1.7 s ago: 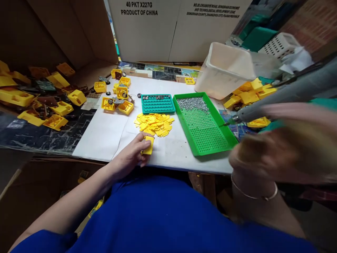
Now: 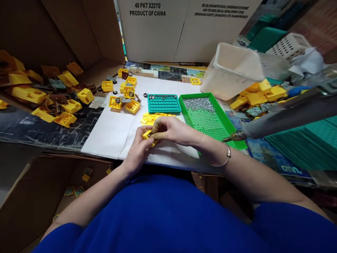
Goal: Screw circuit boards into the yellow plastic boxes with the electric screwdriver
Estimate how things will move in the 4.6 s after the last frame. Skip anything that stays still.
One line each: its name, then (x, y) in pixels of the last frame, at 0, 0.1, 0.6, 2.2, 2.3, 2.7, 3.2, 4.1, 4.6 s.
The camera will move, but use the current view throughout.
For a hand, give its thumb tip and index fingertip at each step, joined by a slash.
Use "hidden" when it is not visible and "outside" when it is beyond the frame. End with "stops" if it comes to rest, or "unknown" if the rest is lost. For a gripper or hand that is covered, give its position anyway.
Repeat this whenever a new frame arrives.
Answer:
yellow plastic box: (149, 136) (150, 137) (146, 137) (114, 118) (115, 121) (118, 135) (139, 144) (136, 143) (139, 139)
left hand: (154, 137)/(152, 128) (151, 134)/(150, 128) (149, 139)/(146, 129) (119, 128)/(124, 113) unknown
right hand: (150, 137)/(155, 135) (149, 128)/(152, 128) (155, 99)/(152, 99) (145, 118)/(142, 122) (144, 120)/(143, 125) (146, 136)/(147, 140) (141, 139)/(141, 144) (142, 117)/(144, 119) (141, 138)/(142, 140)

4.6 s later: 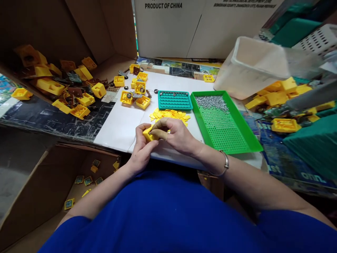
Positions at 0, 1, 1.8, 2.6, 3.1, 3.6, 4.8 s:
grey electric screwdriver: (311, 98) (311, 98) (311, 98) (311, 98) (311, 98) (311, 98) outside
yellow plastic box: (150, 134) (149, 144) (166, 139) (169, 138) (176, 144) (185, 139) (197, 139)
flat yellow battery cover: hidden hidden (176, 133) (179, 130) (175, 142) (187, 134) (197, 134)
left hand: (158, 141)/(149, 127) (153, 138)/(152, 137) (173, 135)/(170, 131) (176, 134)/(174, 131) (181, 149)/(182, 139) (198, 137)/(193, 134) (202, 137)/(201, 134)
right hand: (152, 132)/(152, 134) (152, 114)/(152, 115) (178, 138)/(175, 135) (186, 133)/(178, 134) (176, 140)/(176, 136) outside/(302, 108) (294, 79)/(286, 85)

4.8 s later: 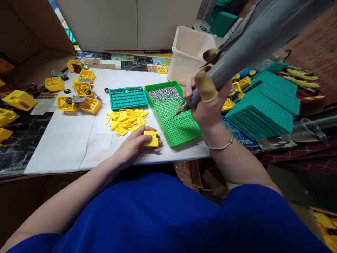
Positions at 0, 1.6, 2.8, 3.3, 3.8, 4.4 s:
grey electric screwdriver: (247, 49) (200, 78) (214, 70) stops
yellow plastic box: (67, 104) (67, 104) outside outside (72, 152) (114, 143)
yellow plastic box: (91, 105) (91, 105) (70, 106) (96, 145) stops
yellow plastic box: (83, 89) (83, 89) (71, 116) (77, 117) stops
small green circuit board: hidden hidden (32, 112) (20, 135) (91, 148) (132, 136)
left hand: (154, 137)/(155, 132) (52, 141)/(52, 128) outside outside (52, 156)/(82, 137) (123, 147)/(117, 132)
right hand: (197, 72)/(201, 77) (134, 118)/(128, 107) (76, 104)/(51, 97) (57, 113)/(49, 111) (96, 166)/(85, 135) (131, 143)/(126, 130)

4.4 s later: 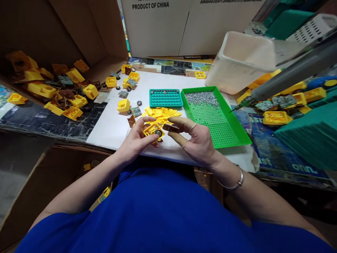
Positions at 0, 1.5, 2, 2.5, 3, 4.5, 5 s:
yellow plastic box: (153, 131) (158, 128) (159, 126) (154, 128) (156, 125) (156, 128) (154, 127)
small green circuit board: (171, 128) (166, 138) (163, 140) (166, 136) (168, 130) (163, 142) (159, 141)
left hand: (162, 136)/(156, 122) (162, 132)/(162, 122) (165, 130)/(162, 120) (161, 128)/(157, 121) (159, 132)/(152, 118) (166, 130)/(157, 121) (162, 131)/(158, 120)
right hand: (169, 134)/(167, 121) (172, 143)/(166, 142) (170, 144)/(162, 143) (170, 140)/(167, 138) (171, 136)/(170, 133) (166, 149)/(156, 148) (169, 151)/(154, 143)

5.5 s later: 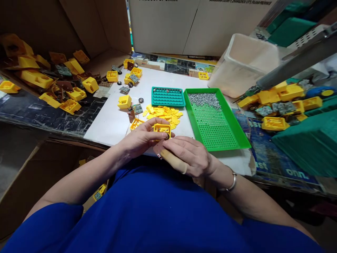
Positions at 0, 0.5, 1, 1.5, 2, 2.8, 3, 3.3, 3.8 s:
grey electric screwdriver: (295, 65) (295, 65) (295, 65) (295, 65) (295, 65) outside outside outside (336, 64)
yellow plastic box: (162, 131) (161, 129) (159, 130) (160, 135) (162, 136) (164, 135) (175, 137) (186, 138) (185, 137)
small green circuit board: (159, 150) (171, 129) (163, 147) (162, 138) (163, 136) (164, 135) (175, 137) (186, 138) (185, 137)
left hand: (170, 134)/(166, 124) (167, 130)/(168, 121) (166, 135)/(165, 123) (160, 137)/(166, 127) (158, 137)/(167, 130) (165, 135)/(169, 126) (175, 138)/(179, 131) (186, 139)/(189, 133) (186, 138)/(190, 132)
right hand: (170, 159)/(159, 158) (176, 132)/(173, 124) (172, 154)/(163, 154) (166, 139)/(161, 133) (165, 134)/(158, 128) unknown

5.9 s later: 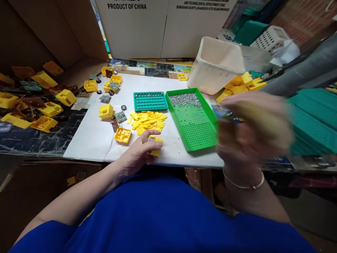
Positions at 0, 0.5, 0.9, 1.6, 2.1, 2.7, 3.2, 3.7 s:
yellow plastic box: (155, 146) (143, 143) (138, 146) (146, 148) (146, 142) (150, 143) (148, 146) (149, 149)
silver button battery: hidden hidden (155, 93) (160, 131) (147, 138) (148, 141) (144, 143) hidden
left hand: (163, 143)/(161, 135) (138, 142)/(148, 133) (134, 158)/(143, 137) (139, 157)/(150, 138) (155, 149)/(149, 130) (154, 150)/(151, 134) (144, 135)/(150, 136) (149, 145)/(153, 140)

